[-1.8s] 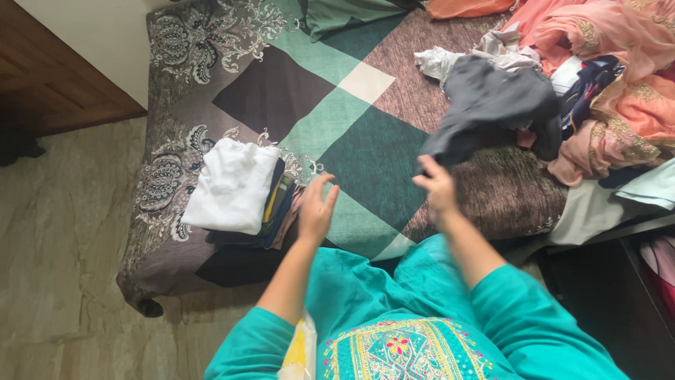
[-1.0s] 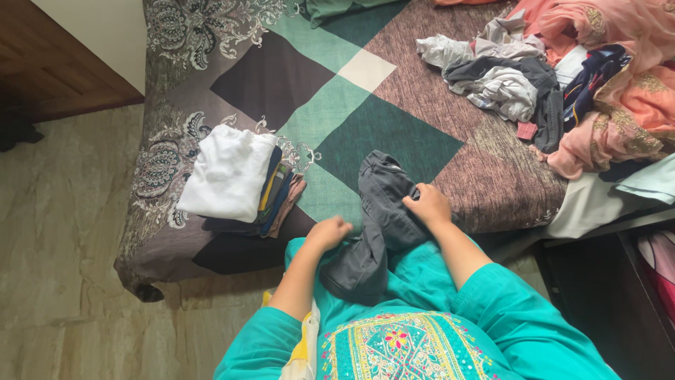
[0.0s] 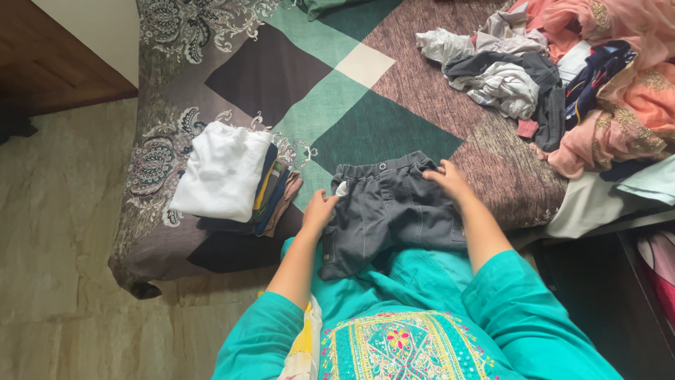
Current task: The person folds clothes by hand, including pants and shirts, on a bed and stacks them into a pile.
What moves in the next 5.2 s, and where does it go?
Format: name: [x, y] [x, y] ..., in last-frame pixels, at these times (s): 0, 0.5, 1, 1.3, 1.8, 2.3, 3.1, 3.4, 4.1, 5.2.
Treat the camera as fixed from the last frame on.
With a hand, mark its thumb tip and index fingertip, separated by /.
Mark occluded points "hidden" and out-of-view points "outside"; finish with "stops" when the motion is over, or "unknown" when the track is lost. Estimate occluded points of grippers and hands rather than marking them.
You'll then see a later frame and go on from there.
grey shorts with pocket badge: [388, 211] [386, 193] [351, 154] [368, 130] [364, 177] [363, 183] [365, 189] [365, 187] [347, 185] [351, 197]
left hand: [337, 199]/[323, 191] [356, 176]/[349, 164] [345, 157]/[341, 146] [334, 147]/[332, 124] [322, 191]/[320, 190] [310, 198]/[313, 196] [324, 199]/[311, 172] [369, 231]/[372, 199] [363, 221]/[365, 219] [342, 207]/[331, 202]
right hand: [425, 178]/[442, 161] [407, 157]/[416, 149] [365, 214]/[366, 183] [426, 170]/[443, 142] [432, 175]/[435, 176] [422, 198]/[428, 180] [410, 204]/[427, 192] [405, 203]/[410, 198] [334, 196]/[337, 189] [357, 198]/[355, 176]

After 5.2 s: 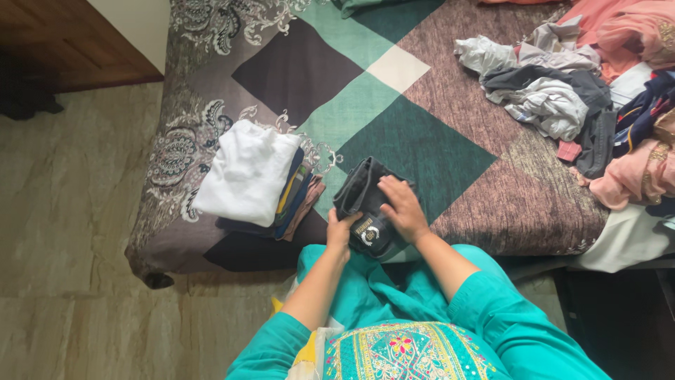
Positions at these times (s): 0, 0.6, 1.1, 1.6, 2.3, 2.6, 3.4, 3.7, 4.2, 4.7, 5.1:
grey shorts with pocket badge: [373, 207] [332, 110] [324, 120] stops
dark grey shorts with printed logo: [580, 93] [580, 93] [580, 93] [592, 94] [381, 166] [360, 175] [383, 201] [383, 229] [413, 232] [416, 228] [423, 186]
plain white rectangular cloth: [548, 106] [548, 106] [548, 106] [548, 106] [420, 131] [400, 168] [401, 136] stops
crumpled white cloth with blue marks: [484, 55] [484, 55] [484, 55] [484, 55] [465, 151] [464, 150] [463, 140] stops
left hand: [360, 214]/[348, 207] [316, 133]/[322, 132] [351, 171]/[333, 169] [396, 198]/[374, 175] [377, 197]/[371, 194] [370, 215]/[372, 220] [371, 230]/[371, 224] [352, 226]/[354, 207] [372, 259]/[371, 225] [331, 163]/[330, 157] [438, 185]/[395, 147]
right hand: [379, 208]/[378, 184] [405, 183]/[409, 172] [397, 182]/[405, 165] [565, 138]/[610, 127] [393, 235]/[392, 221] [381, 246]/[382, 235] [377, 265]/[380, 251] [393, 224]/[406, 195] [439, 201]/[433, 172] [492, 164]/[493, 152] [415, 209]/[430, 189]

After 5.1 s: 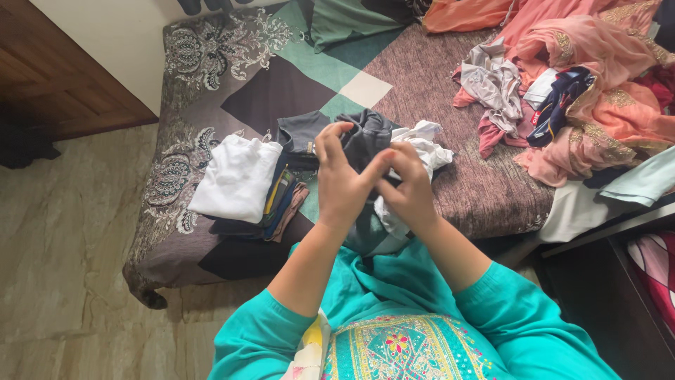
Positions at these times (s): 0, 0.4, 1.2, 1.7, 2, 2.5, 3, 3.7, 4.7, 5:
dark grey shorts with printed logo: [368, 148] [382, 133] [370, 193] [360, 198] [367, 189] [363, 194] [360, 195] [369, 190] [363, 204] [352, 185]
left hand: [380, 150]/[348, 127] [368, 141]/[343, 125] [302, 222]/[294, 218] [300, 225]/[285, 218] [344, 215]/[339, 195] [353, 226]/[339, 205] [319, 220]/[289, 214] [382, 210]/[353, 181] [349, 208]/[352, 201] [333, 187]/[336, 183]
right hand: [373, 180]/[382, 163] [365, 183]/[411, 153] [389, 232]/[372, 205] [404, 179]/[414, 160] [408, 159]/[412, 154] [357, 209]/[355, 187] [371, 208]/[376, 183] [401, 190]/[372, 193] [387, 206]/[381, 193] [395, 195]/[384, 204]

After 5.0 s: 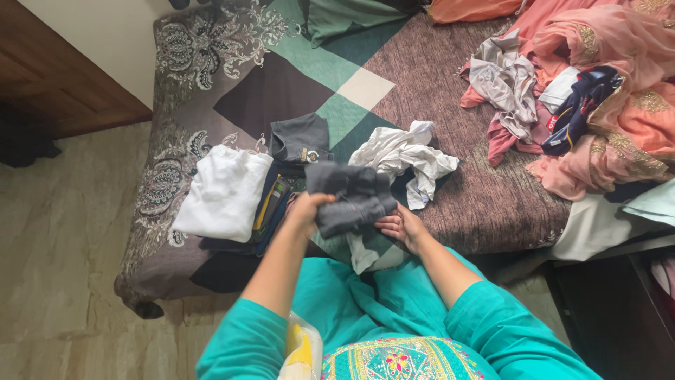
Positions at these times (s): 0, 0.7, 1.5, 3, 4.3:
dark grey shorts with printed logo: [350, 197] [290, 139] [295, 129] stops
plain white rectangular cloth: [371, 158] [371, 158] [371, 158] [325, 204] [361, 212]
left hand: [330, 197]/[334, 192] [305, 136]/[299, 120] [357, 160]/[343, 161] [289, 217]/[299, 207] [296, 220]/[291, 213]
right hand: [398, 201]/[387, 209] [395, 206]/[388, 223] [384, 208]/[386, 221] [453, 200]/[441, 193] [450, 198]/[454, 188]

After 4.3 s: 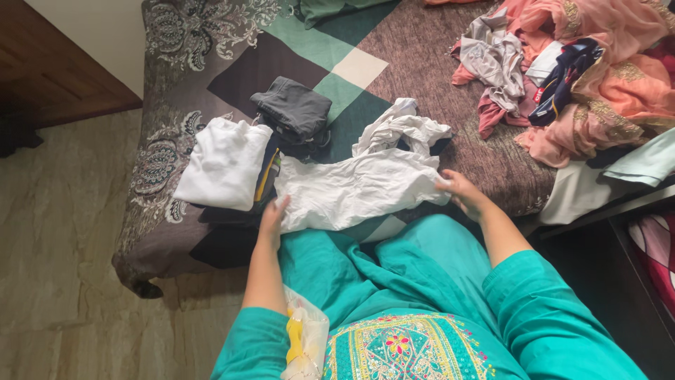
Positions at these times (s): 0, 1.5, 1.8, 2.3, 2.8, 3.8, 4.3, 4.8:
plain white rectangular cloth: [359, 190] [390, 195] [370, 211] [380, 217] [368, 219] [371, 208] stops
left hand: [294, 201]/[289, 196] [260, 210]/[267, 208] [260, 199]/[260, 199] [382, 220]/[384, 200] [326, 216]/[328, 203] [348, 190]/[346, 180] [367, 208]/[349, 187] [341, 203]/[309, 192]
right hand: [443, 179]/[447, 172] [530, 163]/[523, 158] [472, 150]/[471, 150] [383, 212]/[381, 206] [415, 183]/[407, 174] [350, 221]/[349, 193] [371, 200]/[378, 180] [398, 204]/[420, 184]

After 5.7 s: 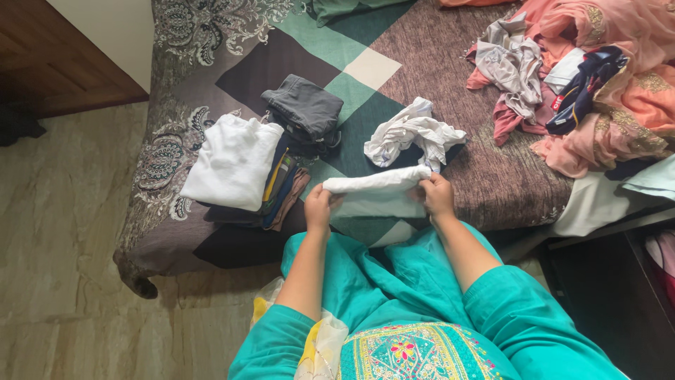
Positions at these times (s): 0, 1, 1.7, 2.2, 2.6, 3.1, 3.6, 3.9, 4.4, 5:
plain white rectangular cloth: [377, 191] [379, 196] [372, 200] [388, 192] [395, 197] [385, 198] [392, 206] [357, 176] [323, 183] [325, 180]
crumpled white cloth with blue marks: [415, 131] [415, 131] [415, 131] [415, 131] [415, 131] [415, 131] [415, 131] [415, 131] [414, 130] [410, 174]
left hand: [329, 192]/[334, 184] [344, 204]/[323, 197] [345, 205]/[335, 195] [402, 220]/[397, 187] [395, 223]/[408, 210] [403, 226]/[398, 197] [389, 202]/[379, 198] [353, 180]/[345, 172] [348, 204]/[336, 180] [364, 214]/[358, 200]
right hand: [421, 181]/[417, 177] [409, 195]/[432, 184] [378, 194]/[371, 185] [403, 186]/[399, 181] [416, 190]/[420, 172] [380, 198]/[389, 174] [397, 196]/[398, 173] [407, 185]/[407, 167] [424, 180]/[424, 167] [377, 249]/[371, 248]

